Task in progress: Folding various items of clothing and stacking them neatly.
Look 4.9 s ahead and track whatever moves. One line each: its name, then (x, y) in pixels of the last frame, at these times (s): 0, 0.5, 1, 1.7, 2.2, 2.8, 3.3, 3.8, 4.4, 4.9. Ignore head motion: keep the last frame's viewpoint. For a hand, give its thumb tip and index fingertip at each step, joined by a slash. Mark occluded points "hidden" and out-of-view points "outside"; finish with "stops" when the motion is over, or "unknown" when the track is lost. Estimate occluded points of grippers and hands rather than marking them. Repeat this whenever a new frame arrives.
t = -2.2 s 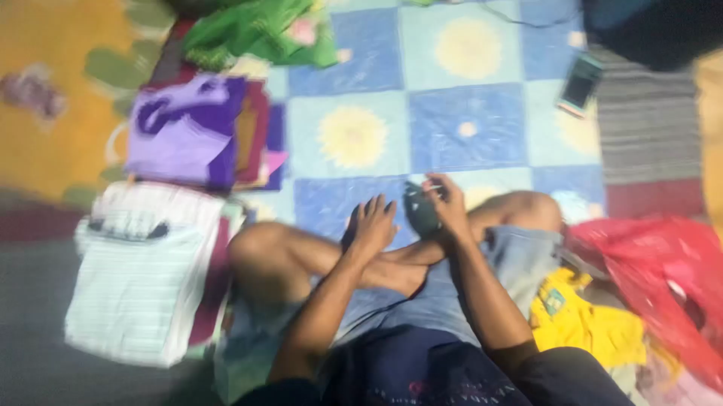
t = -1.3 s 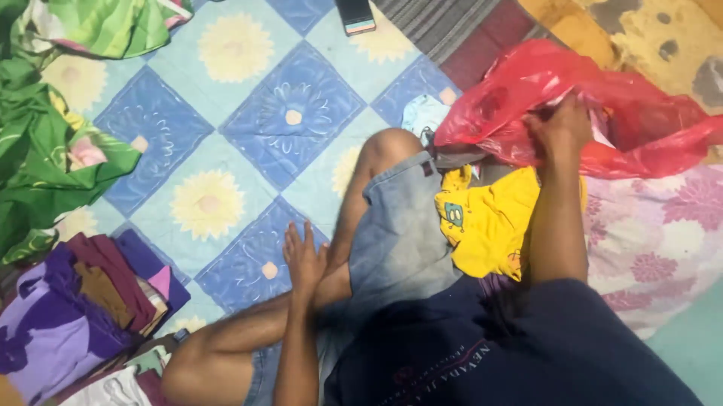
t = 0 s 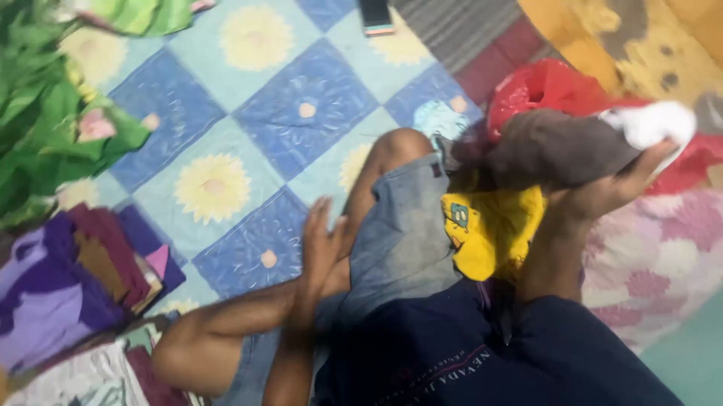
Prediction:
gray-brown cloth: (559, 149) (307, 207) (231, 212) (260, 213) (278, 214) (270, 232) (170, 248) (185, 243) (140, 329) (227, 212)
white cloth: (653, 124) (451, 155) (410, 178) (405, 198) stops
left hand: (343, 219)/(329, 199) (274, 224)/(284, 217) (163, 233)/(201, 190) (212, 241)/(199, 246) (283, 236)/(219, 203) (237, 221)/(232, 214) outside (248, 260)/(256, 254) outside (105, 311)/(69, 314)
right hand: (671, 154)/(650, 114) (469, 226)/(483, 207) (421, 193)/(447, 148) (303, 140)/(308, 152) (264, 147)/(270, 170) (255, 205)/(274, 198) (298, 85)/(292, 88) (233, 260)/(181, 221) (254, 181)/(239, 168) (305, 53)/(304, 54)

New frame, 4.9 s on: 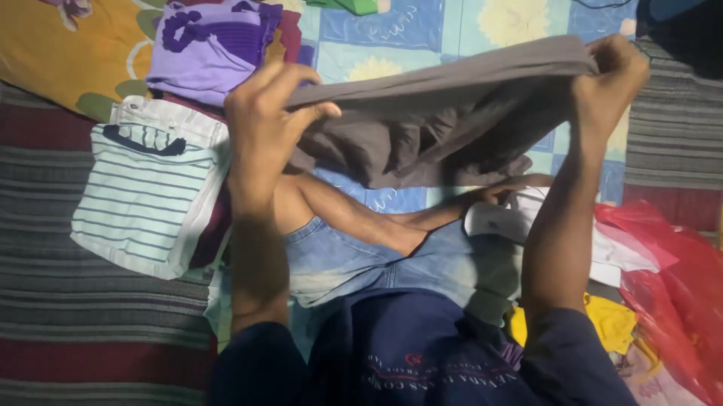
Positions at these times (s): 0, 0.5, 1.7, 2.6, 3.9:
gray-brown cloth: (429, 118) (381, 96) (436, 56) (450, 133) (412, 124)
left hand: (320, 102)/(307, 80) (177, 47)/(165, 34) (231, 73)/(233, 50) (396, 102)/(376, 80) (345, 167)/(324, 154)
right hand: (582, 64)/(581, 64) (600, 95)/(603, 102) (673, 128)/(676, 138) (598, 194)/(600, 192) (431, 178)/(461, 154)

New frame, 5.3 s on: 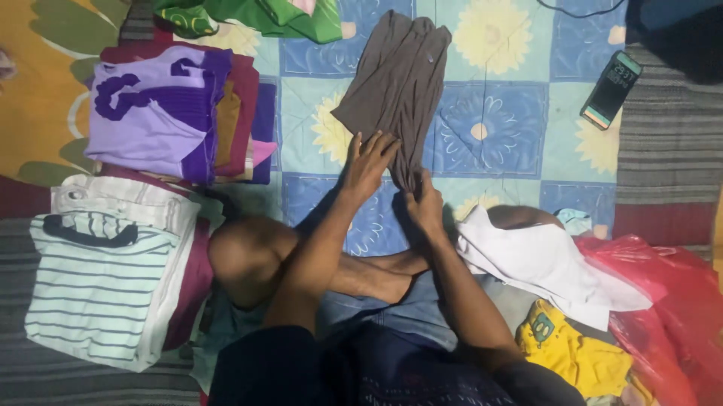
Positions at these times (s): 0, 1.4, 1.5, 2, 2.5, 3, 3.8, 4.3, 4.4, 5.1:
gray-brown cloth: (401, 90) (405, 86) (404, 89) (396, 156) (366, 179) (167, 104) (119, 104) stops
white cloth: (542, 265) (542, 265) (542, 265) (542, 265) (542, 265) (542, 265) (541, 271) (474, 222) (442, 202) (401, 189)
left hand: (376, 165)/(396, 141) (377, 121)/(353, 106) (381, 124)/(361, 118) (385, 162)/(365, 158) (345, 180)/(371, 178) (132, 116)/(162, 70) (264, 166)/(254, 153) (416, 206)/(413, 186) (382, 181)/(388, 172) (265, 167)/(272, 138)
right hand: (409, 192)/(423, 168) (394, 148)/(391, 106) (400, 138)/(389, 103) (395, 198)/(392, 172) (357, 215)/(365, 195) (375, 229)/(375, 209) (471, 260)/(494, 228) (465, 218)/(459, 197) (471, 204)/(467, 188) (523, 114)/(530, 121)

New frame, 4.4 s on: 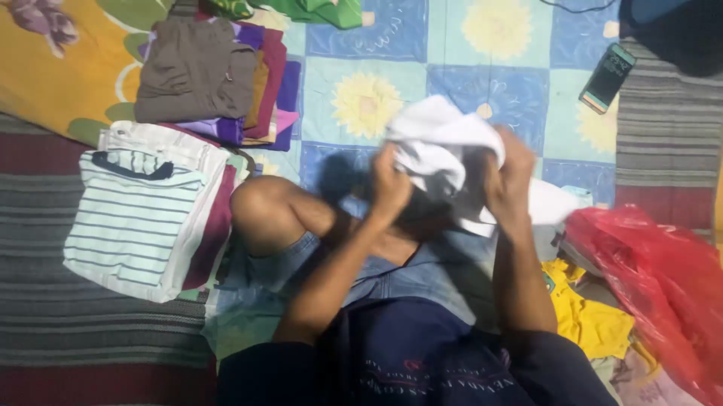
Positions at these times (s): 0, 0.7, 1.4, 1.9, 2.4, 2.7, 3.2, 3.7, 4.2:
white cloth: (458, 158) (430, 116) (398, 93) (454, 29) (443, 168) (433, 148) (440, 135) (439, 131) (439, 142)
left hand: (403, 156)/(409, 148) (325, 94)/(337, 61) (351, 29)/(345, 2) outside (380, 257)/(381, 253) (370, 202)/(367, 190) (398, 109)/(380, 78) (389, 164)/(368, 156) (388, 183)/(361, 163)
right hand: (483, 150)/(479, 137) (522, 71)/(528, 79) (468, 130)/(467, 116) (685, 45)/(693, 25) (576, 234)/(554, 210) (573, 204)/(570, 194) (553, 139)/(584, 123) (526, 172)/(533, 181) (538, 167)/(544, 172)

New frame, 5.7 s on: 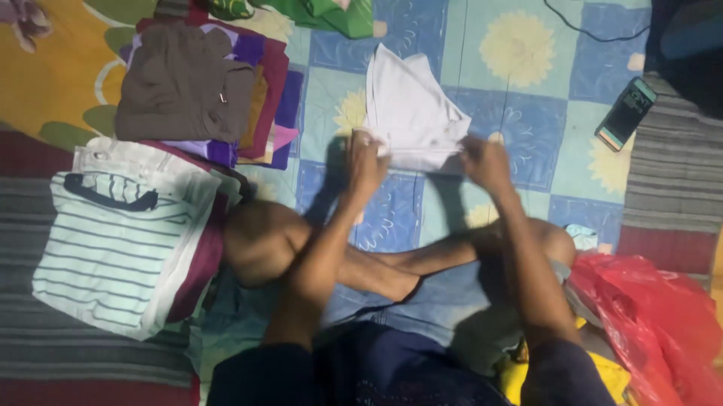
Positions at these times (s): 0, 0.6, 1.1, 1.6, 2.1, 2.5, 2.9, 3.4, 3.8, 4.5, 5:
white cloth: (412, 113) (415, 94) (410, 133) (395, 148) (218, 50) (188, 83) (177, 72) stops
yellow printed child's T-shirt: (571, 367) (571, 367) (571, 367) (571, 367) (571, 367) (571, 367) (571, 367) (571, 367) (571, 367) (578, 370) (510, 227)
red plastic bag: (653, 321) (653, 321) (653, 321) (653, 321) (653, 321) (653, 321) (653, 321) (653, 321) (661, 339) (652, 330) (652, 330)
left hand: (387, 154)/(383, 146) (392, 104)/(369, 112) (370, 148)/(360, 144) (359, 128)/(353, 125) (99, 6)/outside (211, 99)/(153, 68) (344, 152)/(323, 119) (411, 231)/(417, 208) (415, 232)/(423, 210) (550, 314)/(553, 307) (527, 257)/(516, 231)
right hand: (459, 154)/(463, 142) (448, 124)/(467, 127) (441, 175)/(446, 166) (430, 176)/(433, 165) (267, 105)/(282, 69) (273, 157)/(279, 125) (435, 202)/(436, 188) (612, 278)/(618, 277) (644, 301)/(650, 317) (626, 330)/(633, 314) (469, 286)/(491, 246)

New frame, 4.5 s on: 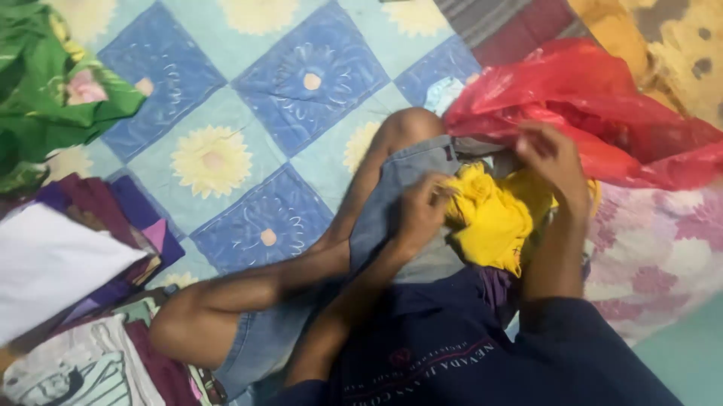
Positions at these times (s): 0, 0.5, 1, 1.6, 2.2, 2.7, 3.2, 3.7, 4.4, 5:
yellow printed child's T-shirt: (497, 217) (180, 211) (178, 315) (66, 366) (199, 217) (178, 261) (197, 257) (179, 142) (253, 149) (250, 156)
left hand: (447, 191)/(446, 184) (241, 217)/(223, 203) (82, 298)/(66, 292) (13, 312)/outside outside outside outside (31, 129)/outside (241, 215)/(188, 228) (227, 234)/(202, 237)
right hand: (518, 149)/(516, 130) (328, 240)/(321, 195) (305, 129)/(309, 117) (253, 249)/(235, 197) (344, 80)/(347, 65) (353, 161)/(352, 153) (365, 135)/(364, 119) unknown

